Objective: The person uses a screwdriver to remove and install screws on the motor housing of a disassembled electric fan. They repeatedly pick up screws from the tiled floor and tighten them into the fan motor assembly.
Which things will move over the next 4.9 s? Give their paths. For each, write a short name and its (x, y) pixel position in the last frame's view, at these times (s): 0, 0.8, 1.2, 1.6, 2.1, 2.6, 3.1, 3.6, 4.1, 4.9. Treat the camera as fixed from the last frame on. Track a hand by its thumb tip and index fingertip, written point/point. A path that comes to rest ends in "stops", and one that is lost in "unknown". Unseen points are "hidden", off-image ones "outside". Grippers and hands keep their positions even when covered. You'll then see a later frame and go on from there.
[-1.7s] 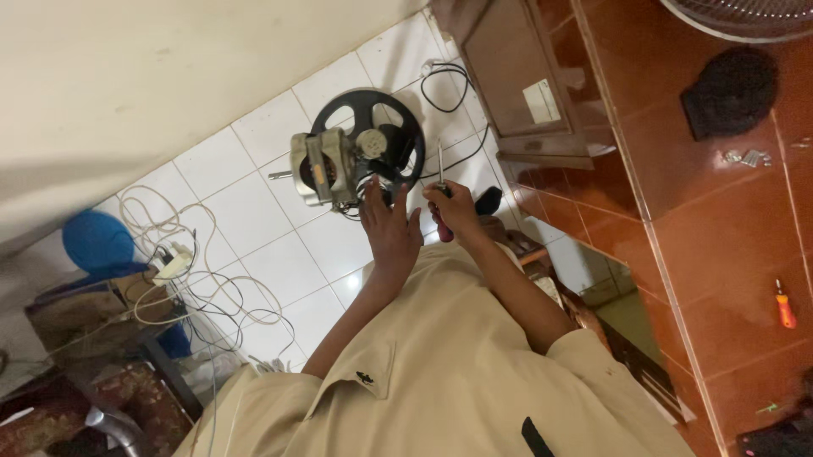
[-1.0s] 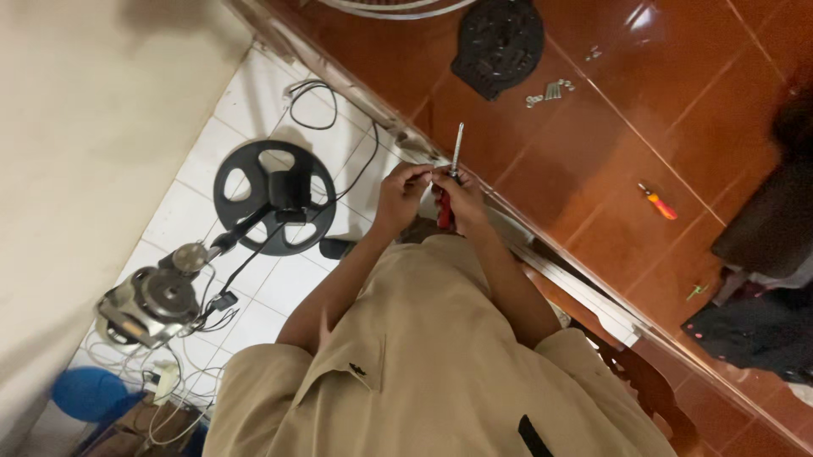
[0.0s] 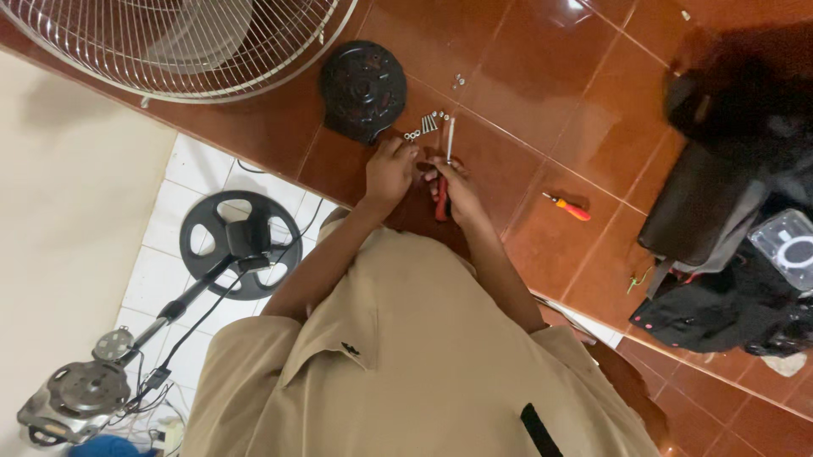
red and black handled screwdriver: (446, 175) (451, 173) (451, 172) (457, 162) (395, 189) (262, 270) (168, 280) (121, 246) (126, 232) (120, 227)
metal fan motor assembly: (79, 401) (79, 401) (79, 401) (79, 401) (79, 401) (79, 401) outside outside outside outside
left hand: (413, 152)/(415, 149) (424, 100)/(428, 97) (420, 107)/(430, 90) (411, 127)/(411, 113) (353, 188)/(349, 177) (226, 301)/(219, 294) (83, 354)/(69, 353) (52, 278)/(31, 274) (69, 288)/(53, 281) (115, 299)/(108, 296)
right hand: (438, 160)/(433, 161) (445, 156)/(434, 161) (444, 155)/(434, 162) (448, 165)/(443, 151) (385, 192)/(377, 176) (251, 276)/(244, 250) (144, 292)/(153, 271) (91, 269)/(112, 231) (110, 258)/(120, 229) (96, 246)/(115, 225)

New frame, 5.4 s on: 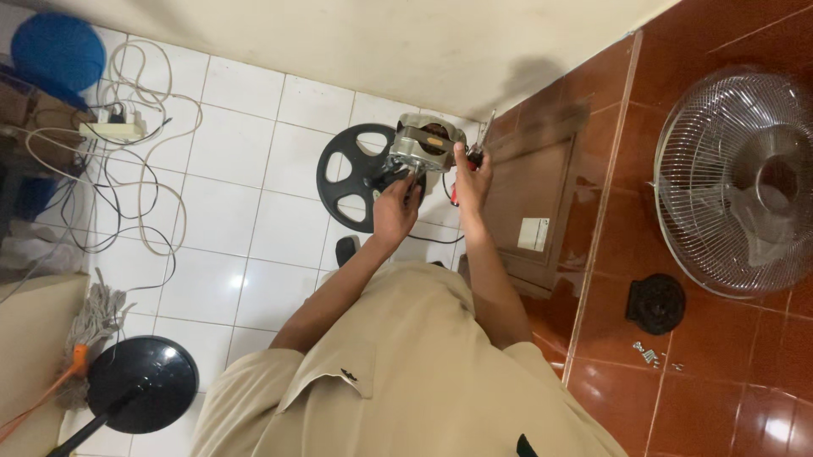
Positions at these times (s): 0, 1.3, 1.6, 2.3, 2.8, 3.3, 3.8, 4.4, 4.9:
red and black handled screwdriver: (473, 160) (464, 191) (469, 194) (476, 178) (483, 165) (486, 172) (475, 184) (478, 184) (483, 182)
metal fan motor assembly: (426, 142) (449, 131) (451, 133) (428, 133) (434, 128) (445, 126) (448, 129) (442, 133) (437, 137)
left hand: (417, 189)/(413, 177) (422, 154)/(424, 130) (423, 149)/(429, 130) (422, 158)/(411, 126) (418, 154)/(415, 127) (422, 150)/(431, 118) (439, 148)/(443, 115) (435, 146)/(430, 112) (420, 154)/(410, 119)
right hand: (458, 145)/(465, 152) (449, 182)/(460, 179) (454, 183)/(467, 180) (461, 169)/(473, 166) (473, 154)/(482, 152) (480, 159)/(482, 160) (468, 174)/(472, 173) (471, 173)/(474, 173) (475, 170)/(480, 171)

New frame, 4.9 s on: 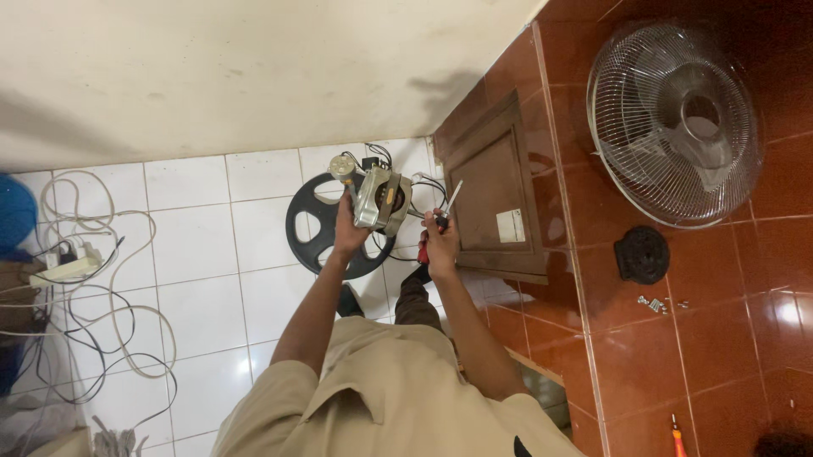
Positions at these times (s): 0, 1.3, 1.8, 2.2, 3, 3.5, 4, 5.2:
red and black handled screwdriver: (440, 222) (415, 233) (407, 235) (410, 254) (387, 248) (384, 254) (391, 261) (383, 265)
metal fan motor assembly: (382, 201) (400, 196) (404, 189) (400, 183) (398, 194) stops
left hand: (374, 217)/(352, 190) (367, 220)/(355, 202) (359, 220)/(360, 203) (369, 208)/(369, 185) (372, 224)/(364, 203) (370, 227)/(367, 204) (373, 219)/(366, 200) (370, 223)/(362, 196)
right hand: (428, 215)/(433, 213) (425, 212)/(411, 219) (406, 219)/(402, 222) (406, 239)/(405, 239) (376, 252)/(378, 249) (377, 256)/(374, 245) (384, 261)/(380, 250) (376, 253)/(369, 254)

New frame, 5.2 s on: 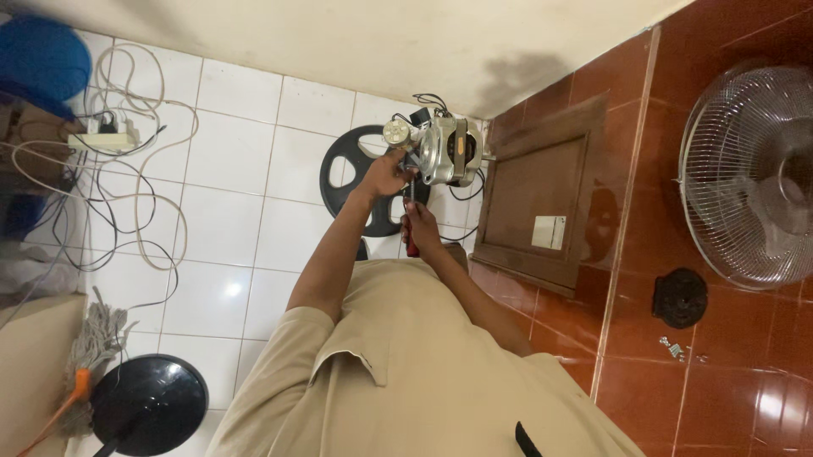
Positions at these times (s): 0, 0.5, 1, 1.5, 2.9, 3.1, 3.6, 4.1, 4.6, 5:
right hand: (409, 205)/(401, 204) (409, 200)/(402, 204) (410, 198)/(414, 202) (412, 210)/(406, 205) (412, 209)/(402, 215) (410, 209)/(410, 212) (415, 211)/(404, 211) (417, 209)/(407, 217) (408, 211)/(416, 211) (422, 215)/(409, 213)

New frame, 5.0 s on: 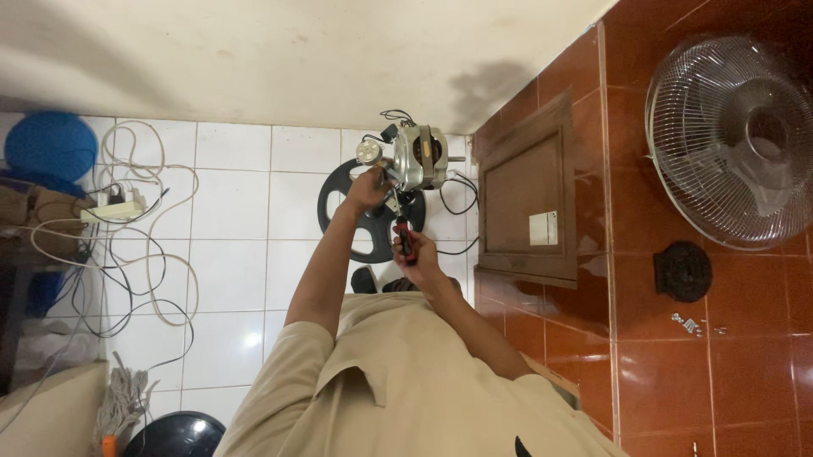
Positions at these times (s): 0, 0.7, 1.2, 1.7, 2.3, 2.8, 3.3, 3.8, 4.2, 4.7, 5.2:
metal fan motor assembly: (419, 156) (421, 158) (423, 159) (424, 162) (422, 162) (419, 163) (414, 167) (395, 173) (394, 177) (396, 175) (407, 172)
left hand: (394, 182)/(389, 160) (393, 183)/(388, 166) (397, 183)/(392, 162) (397, 186)/(398, 169) (389, 184)/(393, 169) (381, 169)/(390, 163) (384, 173)/(390, 168) (367, 170)/(377, 174) (372, 179)/(380, 183) (372, 175)/(377, 180) (376, 168)/(383, 170)
right hand: (412, 230)/(398, 230) (403, 225)/(395, 237) (408, 228)/(391, 234) (404, 231)/(403, 235) (407, 230)/(393, 234) (407, 231)/(395, 235) (403, 231)/(390, 239) (394, 233)/(389, 242) (397, 235)/(393, 243) (396, 236)/(391, 244) (397, 229)/(380, 237)

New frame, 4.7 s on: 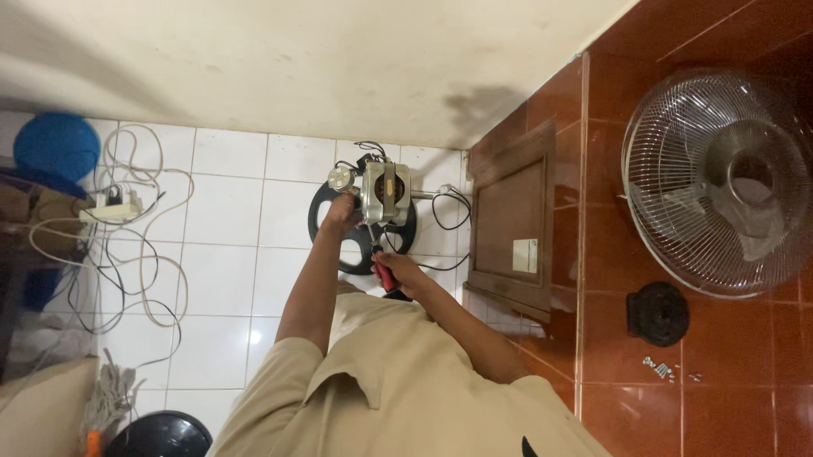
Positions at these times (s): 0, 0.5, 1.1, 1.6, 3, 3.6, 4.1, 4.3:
metal fan motor assembly: (385, 192) (396, 190) (411, 194) (413, 190) stops
left hand: (360, 190)/(366, 195) (366, 183)/(373, 186) (379, 187)/(384, 185) (379, 190)/(389, 182) (379, 182)/(387, 180) stops

